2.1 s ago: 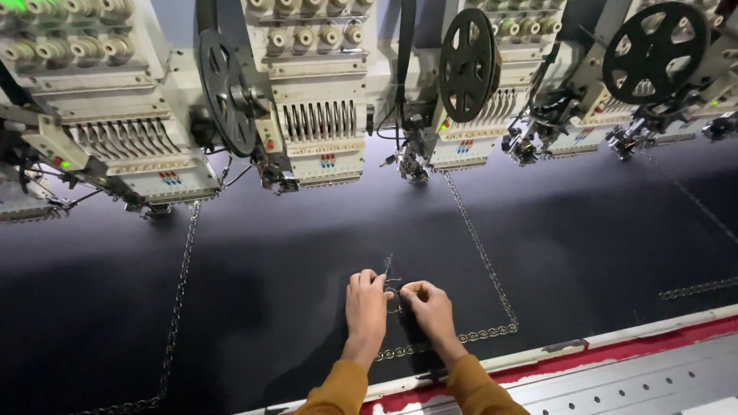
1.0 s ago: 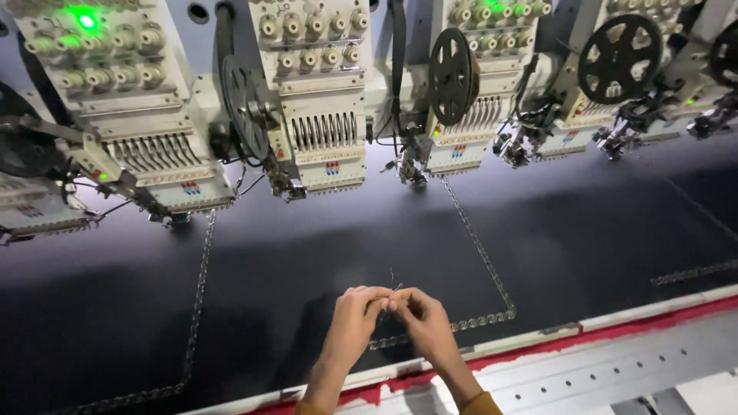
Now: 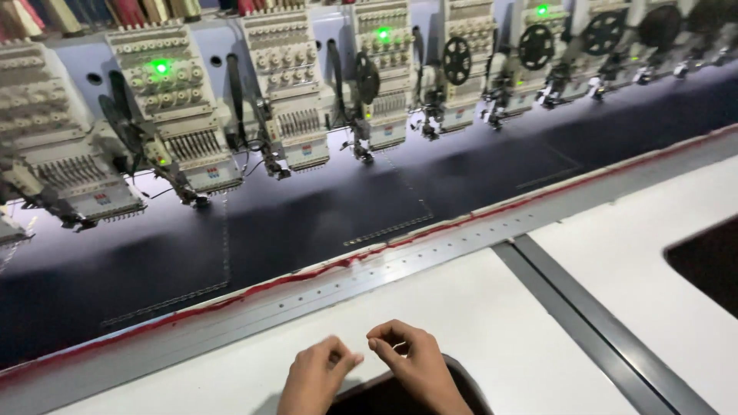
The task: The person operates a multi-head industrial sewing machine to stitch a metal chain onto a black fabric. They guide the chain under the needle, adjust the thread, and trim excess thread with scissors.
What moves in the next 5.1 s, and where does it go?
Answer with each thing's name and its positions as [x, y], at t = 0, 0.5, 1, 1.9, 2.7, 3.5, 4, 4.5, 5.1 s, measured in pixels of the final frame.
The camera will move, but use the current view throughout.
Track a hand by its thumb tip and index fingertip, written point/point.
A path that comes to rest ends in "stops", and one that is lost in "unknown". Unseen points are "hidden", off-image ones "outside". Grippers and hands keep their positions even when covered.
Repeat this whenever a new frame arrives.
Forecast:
left hand: [361, 357]/[350, 368] outside/[532, 398] outside outside outside [556, 166]/[547, 162] [529, 152]/[511, 144] [505, 125]/[503, 125] [503, 127]/[501, 129]
right hand: [371, 340]/[368, 341] outside outside outside outside [581, 161]/[576, 158] [535, 156]/[534, 147] [524, 141]/[520, 136] [525, 141]/[521, 135]

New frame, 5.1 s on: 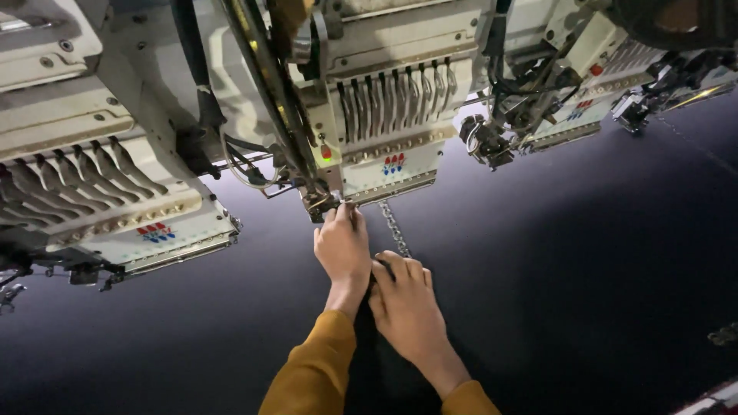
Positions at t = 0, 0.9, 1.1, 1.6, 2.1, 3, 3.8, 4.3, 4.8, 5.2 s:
left hand: [354, 213]/[354, 213] [353, 216]/[356, 214] [356, 216]/[352, 215] [366, 261]/[367, 250] [378, 279]/[381, 275] [348, 260]/[353, 258] [335, 252]/[335, 253] [375, 265]/[376, 266] [385, 278]/[388, 289] [367, 274]/[368, 281]
right hand: [375, 290]/[373, 264] [387, 291]/[373, 273] [383, 292]/[371, 273] [402, 254]/[385, 253] [377, 202]/[367, 201] [380, 231]/[375, 224] [390, 228]/[385, 229] [397, 347]/[384, 354] [379, 204]/[379, 208] [371, 197]/[373, 204]

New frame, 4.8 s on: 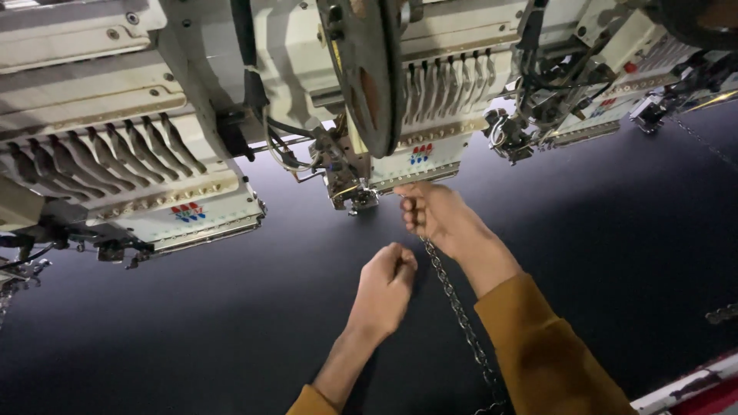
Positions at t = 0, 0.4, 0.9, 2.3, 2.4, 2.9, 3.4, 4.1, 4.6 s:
left hand: [406, 263]/[408, 273] [388, 258]/[389, 266] [368, 254]/[371, 262] [451, 233]/[454, 234] [452, 234]/[455, 234] [454, 231]/[451, 234] [426, 230]/[434, 234] [447, 264]/[459, 263] [436, 250]/[433, 261]
right hand: [401, 191]/[400, 195] [391, 185]/[392, 191] [427, 261]/[433, 239] [441, 175]/[439, 181] [440, 173]/[438, 184] [438, 176]/[435, 186] [452, 253]/[452, 231] [458, 176]/[451, 179] [446, 177]/[441, 178]

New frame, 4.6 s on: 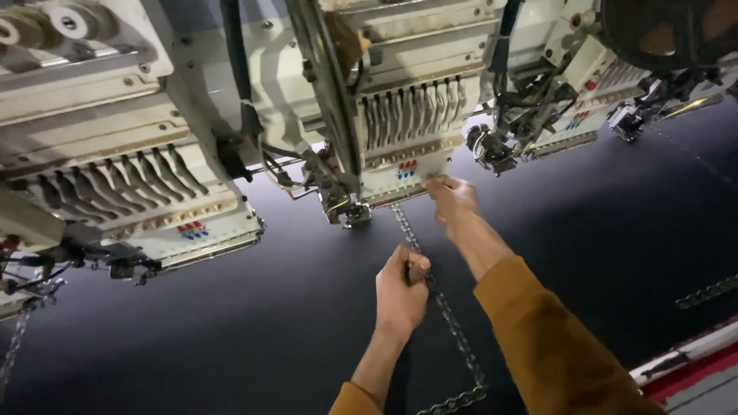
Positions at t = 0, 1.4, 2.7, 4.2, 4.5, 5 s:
left hand: [421, 257]/[418, 267] [210, 351]/[216, 354] outside outside outside outside
right hand: [431, 187]/[426, 188] [282, 366]/[281, 312] outside outside outside outside

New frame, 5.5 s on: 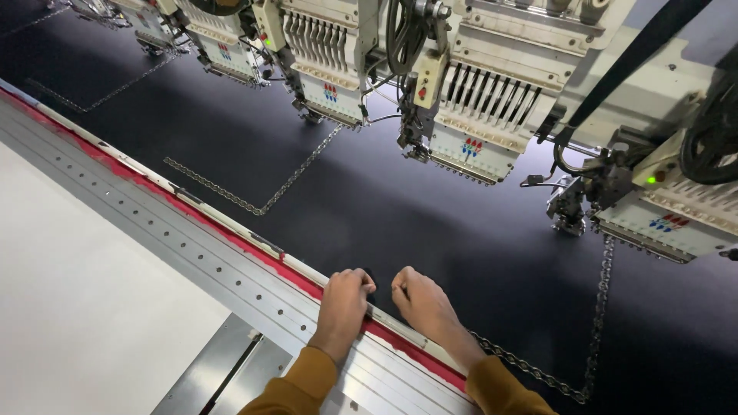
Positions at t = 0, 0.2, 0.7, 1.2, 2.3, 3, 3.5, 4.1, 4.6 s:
left hand: [369, 284]/[374, 287] [370, 281]/[374, 286] [381, 305]/[381, 299] [378, 295]/[382, 294] [390, 294]/[385, 297] [398, 287]/[399, 284] [391, 289]/[391, 284] [385, 284]/[384, 288] [386, 284]/[385, 280]
right hand: [397, 287]/[397, 292] [402, 284]/[401, 290] [410, 299]/[408, 286] [434, 298]/[423, 302] [465, 341]/[454, 345] [480, 335]/[477, 339] [444, 307]/[440, 306] [406, 281]/[413, 281] [407, 276]/[411, 277]

